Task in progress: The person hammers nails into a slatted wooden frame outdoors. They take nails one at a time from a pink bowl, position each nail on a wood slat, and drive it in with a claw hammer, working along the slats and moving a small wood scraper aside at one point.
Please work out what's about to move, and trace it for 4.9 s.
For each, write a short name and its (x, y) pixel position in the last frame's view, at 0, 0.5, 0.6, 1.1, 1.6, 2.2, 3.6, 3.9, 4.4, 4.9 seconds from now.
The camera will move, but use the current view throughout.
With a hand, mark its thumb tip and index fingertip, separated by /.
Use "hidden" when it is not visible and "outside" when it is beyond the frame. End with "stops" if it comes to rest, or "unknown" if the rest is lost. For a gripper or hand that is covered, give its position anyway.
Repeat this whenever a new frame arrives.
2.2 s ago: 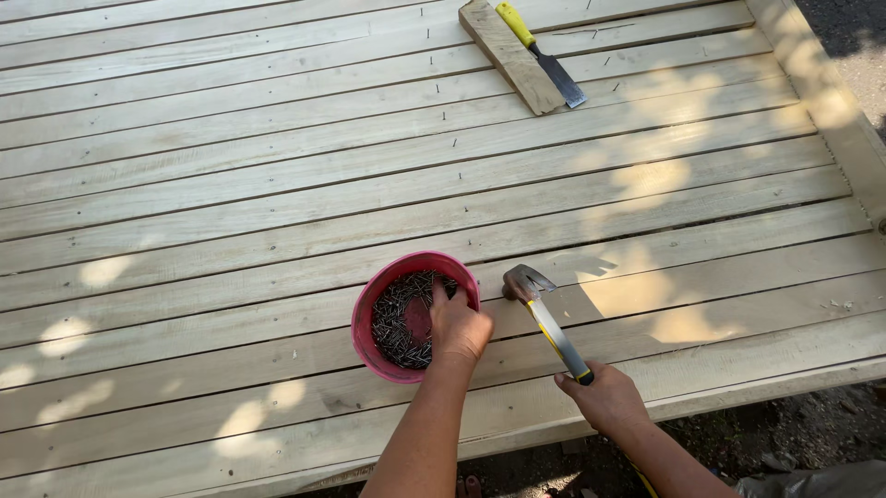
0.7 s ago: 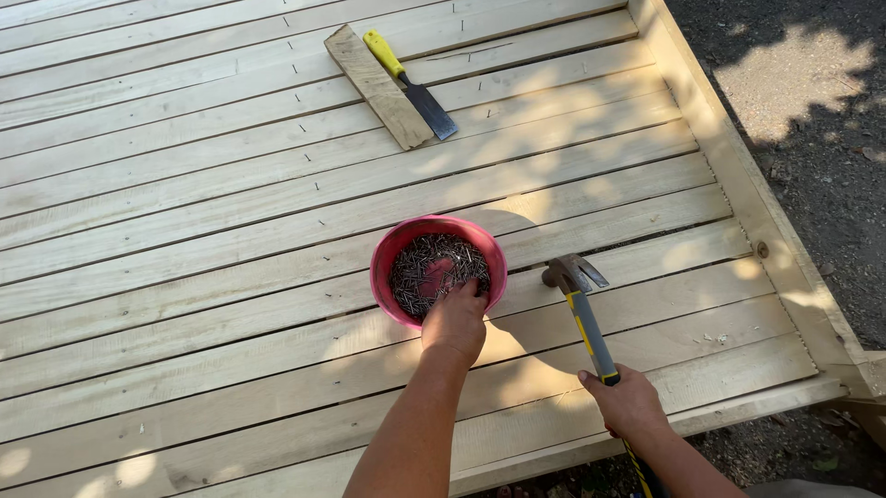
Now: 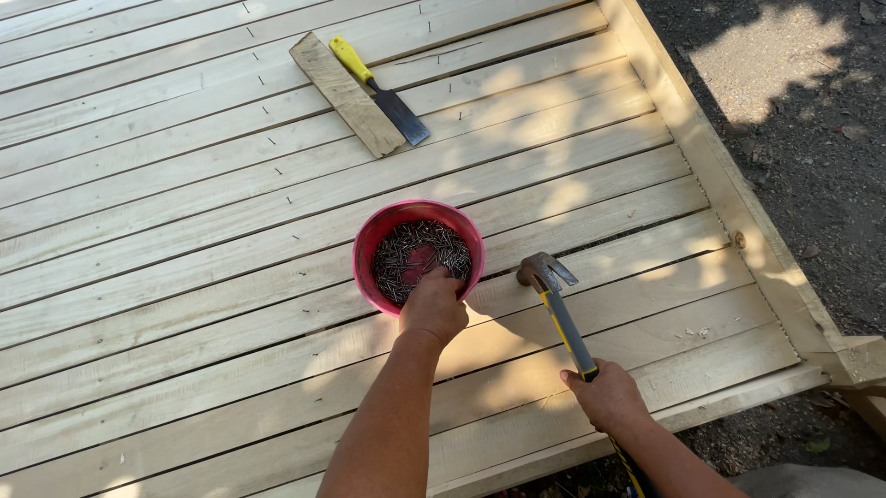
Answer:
claw hammer with yellow and grey handle: (573, 342) (575, 361) (575, 362) (571, 355) (580, 344) (630, 412) (633, 443) (634, 441) (633, 428) (633, 417)
small steel nail: hidden hidden hidden hidden (475, 289) (561, 383) (594, 368) (595, 369) (574, 372) (592, 370)
left hand: (460, 302)/(465, 290) (451, 294)/(460, 277) (448, 287)/(455, 267) (455, 282)/(463, 271) (454, 264)/(453, 260) (543, 360)/(544, 355) (565, 358)/(566, 356) (562, 357)/(561, 354) (541, 353)/(539, 349) (566, 352)/(563, 348)
right hand: (563, 372)/(577, 377) (560, 389)/(570, 400) (560, 391)/(571, 399) (557, 386)/(570, 389) (565, 376)/(582, 389) (615, 454)/(631, 462) (618, 478)/(628, 494) (618, 473)/(629, 491) (618, 460)/(631, 470) (620, 451)/(629, 465)

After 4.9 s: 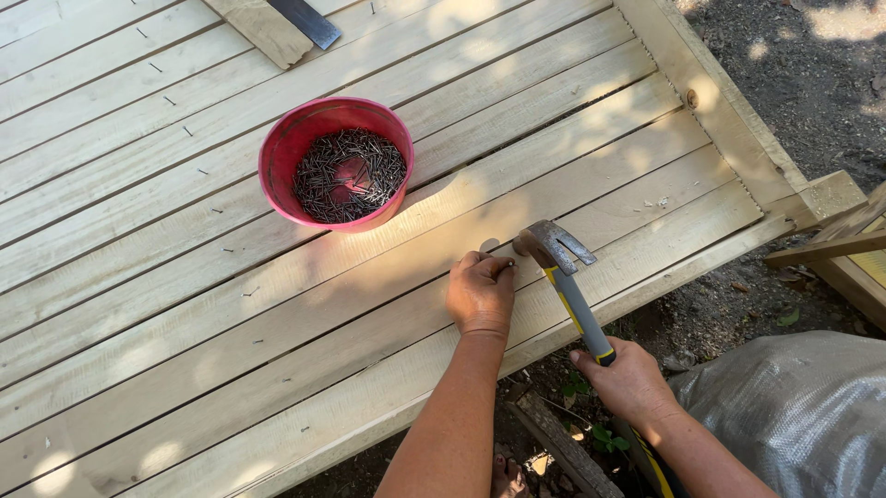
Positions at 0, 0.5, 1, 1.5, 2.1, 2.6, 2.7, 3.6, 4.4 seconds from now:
claw hammer with yellow and grey handle: (586, 322) (590, 326) (596, 345) (594, 344) (589, 332) (582, 329) (575, 315) (577, 305) (578, 301)
left hand: (513, 268)/(510, 265) (518, 267)/(517, 262) (518, 267)/(516, 264) (495, 274)/(499, 271) (495, 275)/(502, 270) (492, 263)/(496, 258) (472, 234)/(475, 229) (391, 200)/(395, 193) (387, 187)/(389, 175)
right hand: (574, 356)/(586, 369) (575, 357)/(590, 369) (575, 370)/(589, 379) (572, 364)/(584, 372) (574, 365)/(587, 377) (570, 364)/(584, 369) (565, 353)/(578, 358) (566, 337)/(580, 348) (565, 334)/(578, 345)

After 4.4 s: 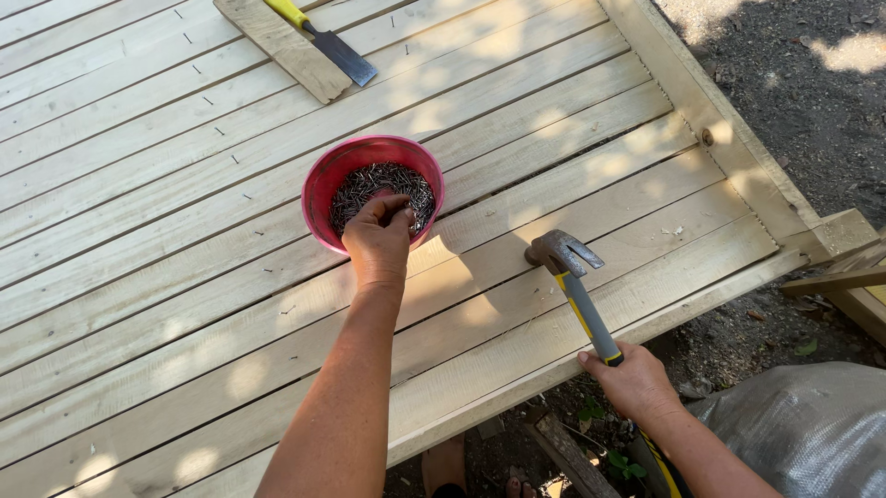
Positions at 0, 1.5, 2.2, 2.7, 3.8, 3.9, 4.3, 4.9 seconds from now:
claw hammer with yellow and grey handle: (592, 324) (629, 397) (630, 398) (627, 414) (625, 407) (629, 406) (633, 382) (660, 408)
small steel nail: (407, 205) (563, 322) (562, 322) (557, 322) hidden hidden hidden hidden
left hand: (408, 211)/(410, 200) (561, 330)/(561, 325) (561, 327)/(561, 322) (555, 325)/(557, 321) (531, 340)/(540, 333) (530, 341)/(533, 325) (527, 360)/(533, 334) (522, 361)/(528, 342)
right hand: (579, 357)/(593, 368) (615, 432)/(631, 442) (619, 434)/(633, 443) (616, 445)/(629, 449) (611, 440)/(622, 450) (611, 436)/(624, 447) (623, 418)/(635, 429) (622, 426)/(635, 444)

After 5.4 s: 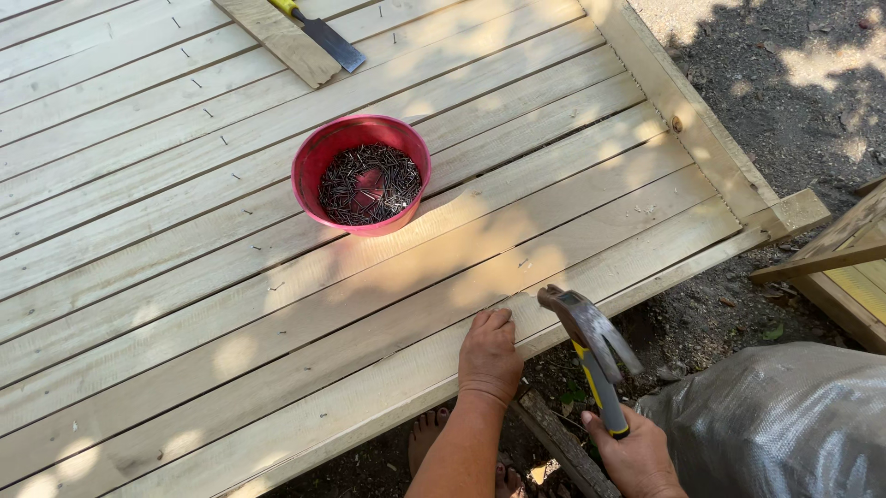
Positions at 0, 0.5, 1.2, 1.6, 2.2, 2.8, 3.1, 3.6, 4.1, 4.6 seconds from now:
claw hammer with yellow and grey handle: (601, 389) (602, 370) (536, 403) (476, 421) (463, 422) (471, 432) (456, 414) (466, 418) (471, 422) (463, 431)
left hand: (505, 339)/(513, 327) (506, 340)/(513, 325) (415, 346)/(420, 317) (294, 410)/(271, 369) (307, 411)/(282, 370) stops
right hand: (583, 411)/(592, 412) (592, 406)/(605, 421) (526, 435)/(539, 430) (465, 454)/(483, 447) (456, 453)/(473, 447) (444, 450)/(459, 439) (447, 443)/(464, 437) (452, 449)/(466, 443) (449, 448)/(462, 440) (457, 459)/(473, 456)

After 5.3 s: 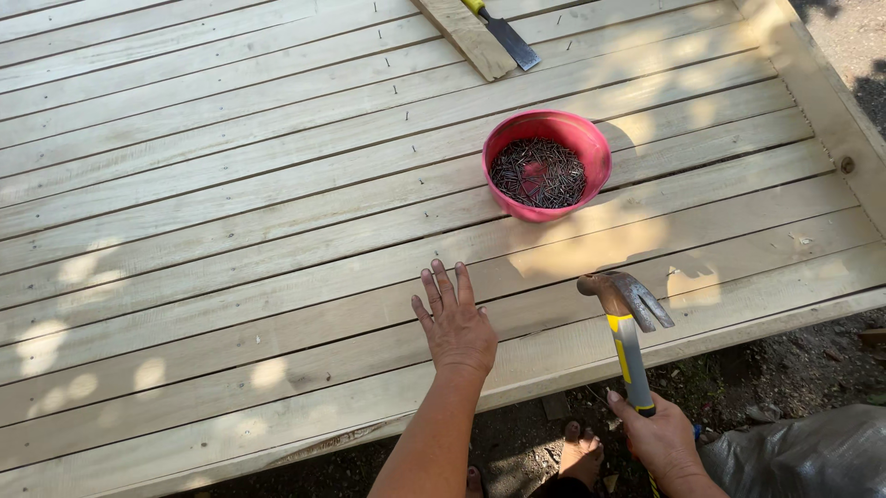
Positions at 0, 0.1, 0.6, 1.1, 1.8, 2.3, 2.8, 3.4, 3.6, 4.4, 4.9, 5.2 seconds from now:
claw hammer with yellow and grey handle: (633, 367) (643, 358) (694, 312) (697, 291) (685, 260) (692, 260) (688, 250) (686, 241) (691, 247) (705, 297) (704, 312) (704, 314)
pink bowl of nails: (545, 166) (545, 166) (533, 171) (527, 164) (513, 127) stops
small steel nail: hidden hidden hidden hidden hidden hidden (523, 142) (517, 144) (539, 142) (626, 254) (623, 242) (618, 253)
left hand: (481, 311)/(456, 265) (497, 291)/(474, 243) (561, 211)/(547, 212) (545, 214)/(544, 208) (523, 158)/(520, 163) (524, 171)/(525, 160) (521, 148)/(527, 138) (517, 145)/(517, 140) (536, 146)/(536, 139) (624, 259)/(624, 254) (623, 255)/(620, 250) (616, 256)/(617, 253)
right hand: (612, 396)/(621, 419) (620, 385)/(629, 410) (676, 335)/(686, 350) (682, 313)/(690, 325) (670, 282)/(683, 296) (676, 280)/(688, 298) (672, 272)/(685, 287) (670, 266)/(680, 283) (676, 275)/(686, 292) (698, 329)/(716, 346) (697, 343)/(710, 356) (697, 343)/(712, 360)

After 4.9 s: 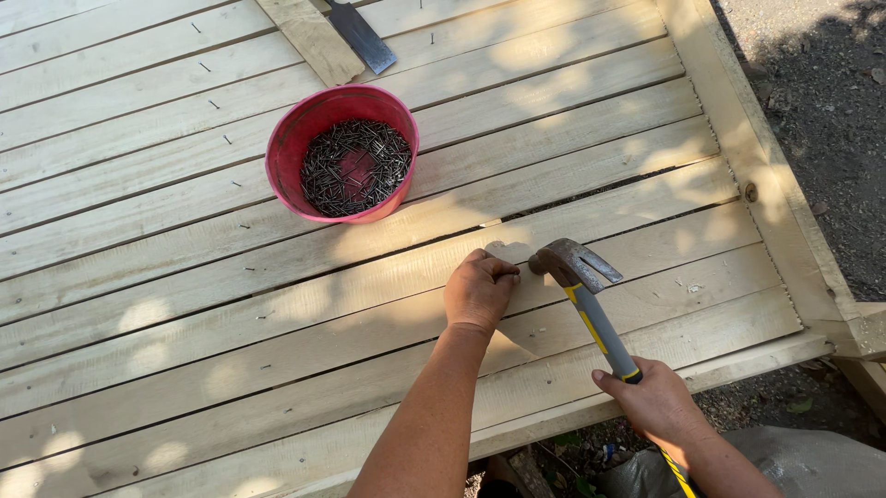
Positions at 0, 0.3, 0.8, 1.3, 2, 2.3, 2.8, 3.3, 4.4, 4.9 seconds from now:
claw hammer with yellow and grey handle: (608, 339) (608, 341) (607, 341) (607, 341) (604, 341) (599, 345) (598, 346) (598, 363) (590, 370) (589, 365)
small steel nail: (519, 264) (512, 277) (517, 264) (514, 267) (515, 282) (516, 285) (516, 283) (516, 283) (510, 286) hidden
left hand: (518, 279)/(516, 273) (509, 282)/(512, 277) (507, 280)/(507, 276) (512, 277)/(510, 273) (514, 287)/(516, 283) (516, 287)/(518, 284) (516, 286)/(517, 283) (516, 289)/(516, 286) (490, 295)/(495, 292) (492, 296)/(498, 292)
right hand: (595, 377)/(613, 386) (596, 377)/(614, 391) (595, 377)/(613, 385) (593, 377)/(613, 393) (592, 377)/(610, 390) (584, 378)/(601, 393) (583, 378)/(601, 390) (583, 395)/(598, 407) (575, 396)/(588, 402) (579, 400)/(593, 408)

